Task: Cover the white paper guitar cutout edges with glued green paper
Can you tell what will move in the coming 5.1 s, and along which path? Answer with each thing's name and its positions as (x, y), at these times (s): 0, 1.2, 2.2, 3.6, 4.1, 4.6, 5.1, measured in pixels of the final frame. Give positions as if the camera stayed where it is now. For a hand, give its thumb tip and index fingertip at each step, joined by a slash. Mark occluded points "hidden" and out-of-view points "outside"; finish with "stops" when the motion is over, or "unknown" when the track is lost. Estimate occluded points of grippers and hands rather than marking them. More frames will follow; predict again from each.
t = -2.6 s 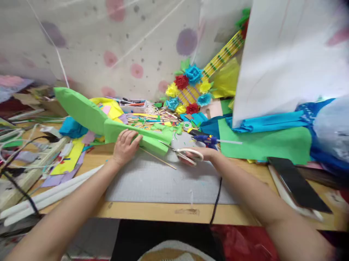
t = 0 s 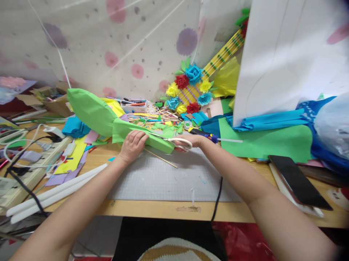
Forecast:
green paper-covered guitar cutout: (115, 126) (116, 127) (121, 128) (134, 129) stops
white-handled scissors: (170, 141) (165, 138) (163, 135) (162, 132) (159, 131) (159, 131) (158, 129)
left hand: (143, 141)/(149, 136) (144, 143)/(151, 137) (148, 143)/(156, 137) (151, 146)/(162, 139) (153, 147)/(165, 139) (154, 147)/(164, 140) (158, 148)/(166, 143)
right hand: (175, 143)/(179, 149) (167, 143)/(170, 144) (163, 140)/(163, 141) (161, 136)/(164, 138) (160, 136)/(159, 138) (158, 137)/(161, 138) (156, 135)/(161, 135)

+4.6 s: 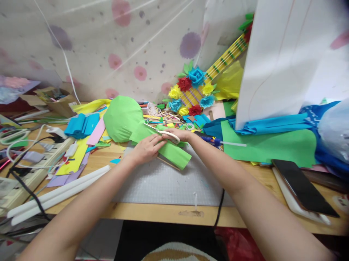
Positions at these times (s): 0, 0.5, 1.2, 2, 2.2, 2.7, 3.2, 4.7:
green paper-covered guitar cutout: (137, 132) (138, 132) (132, 136) (129, 145) (129, 145) (131, 144) (137, 146) (142, 146)
white-handled scissors: (161, 133) (161, 131) (163, 136) (171, 130) (171, 131) stops
left hand: (157, 149)/(167, 142) (160, 150)/(169, 145) (153, 152)/(162, 149) (157, 155)/(163, 144) (148, 138)/(149, 138) (136, 140)/(137, 137) (139, 149)/(144, 139) (150, 153)/(150, 135)
right hand: (161, 140)/(164, 140) (159, 137)/(164, 137) (169, 142)/(168, 135) (173, 134)/(173, 128) (172, 129)/(170, 126) (155, 155)/(152, 145) (168, 151)/(164, 142) (170, 154)/(167, 143)

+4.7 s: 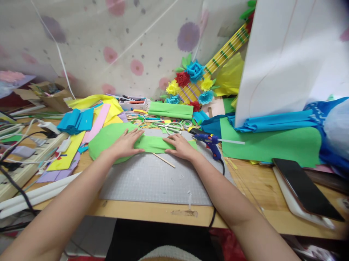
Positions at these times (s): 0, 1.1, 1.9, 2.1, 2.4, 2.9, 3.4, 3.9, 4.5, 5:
blue hot glue gun: (209, 139) (209, 139) (209, 139) (209, 139) (209, 139) (212, 135) (163, 123) (164, 128) (172, 121) (161, 131)
left hand: (144, 150)/(145, 131) (143, 149)/(144, 137) (144, 150)/(145, 135) (143, 150)/(145, 135) (142, 150)/(145, 135) (145, 148)/(143, 130) (131, 132)/(129, 138) (131, 135)/(132, 137) (139, 140)/(139, 133) (140, 140)/(140, 133)
right hand: (165, 151)/(163, 140) (147, 151)/(147, 136) (147, 151)/(148, 135) (165, 144)/(165, 142) (209, 155)/(216, 163) (206, 140)/(208, 141) (156, 127)/(159, 129) (159, 132)/(161, 133) (166, 126)/(168, 126) (157, 136)/(164, 139)

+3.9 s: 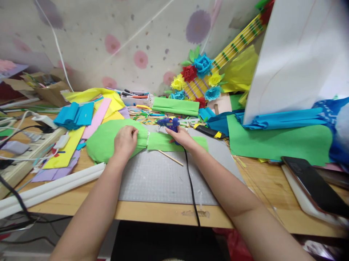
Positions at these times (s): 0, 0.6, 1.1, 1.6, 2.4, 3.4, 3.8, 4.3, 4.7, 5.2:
blue hot glue gun: (171, 124) (179, 116) (169, 127) (171, 124) (163, 130) (164, 129) (170, 124) (172, 124) (170, 125) (168, 127)
left hand: (136, 131)/(137, 133) (144, 136)/(143, 129) (144, 136)/(144, 129) (140, 132)/(141, 133) (138, 132)/(139, 132) (138, 132)/(139, 132) (139, 133)/(140, 131) (141, 133)/(142, 134) (141, 134)/(141, 136) (141, 135)/(140, 138)
right hand: (165, 128)/(167, 129) (173, 122)/(175, 122) (164, 131)/(171, 135) (166, 129)/(172, 134) (157, 134)/(162, 136) (158, 134)/(163, 138) (165, 128)/(170, 134) (166, 127)/(170, 133) (165, 128)/(169, 134) (163, 130)/(168, 137)

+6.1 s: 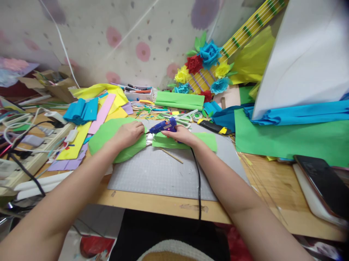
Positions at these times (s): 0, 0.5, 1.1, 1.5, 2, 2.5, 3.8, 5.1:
blue hot glue gun: (166, 126) (164, 127) (163, 128) (162, 128) (162, 128) (163, 128) (172, 118) (218, 128)
left hand: (143, 131)/(142, 134) (143, 131)/(142, 133) (143, 130)/(142, 134) (143, 131)/(143, 134) (142, 132)/(143, 134) (142, 132)/(143, 134) (145, 145)/(144, 137) (143, 140)/(146, 135)
right hand: (161, 132)/(167, 136) (157, 134)/(164, 135) (157, 134)/(165, 136) (157, 134)/(164, 136) (157, 134)/(163, 136) (157, 134)/(163, 136) (167, 123)/(172, 129) (211, 132)/(214, 135)

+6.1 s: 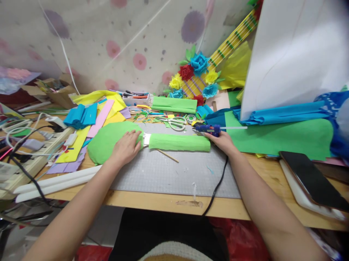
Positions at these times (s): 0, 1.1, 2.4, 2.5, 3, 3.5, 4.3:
left hand: (140, 142)/(141, 132) (133, 123)/(131, 128) (152, 132)/(150, 130) (154, 134)/(151, 130) (145, 133)/(144, 127) (146, 140)/(148, 133) (141, 128)/(140, 119)
right hand: (204, 134)/(207, 134) (204, 133)/(207, 134) (201, 140)/(208, 142) (191, 141)/(193, 138) (176, 144)/(172, 136) (169, 147)/(168, 135) (163, 147)/(162, 133)

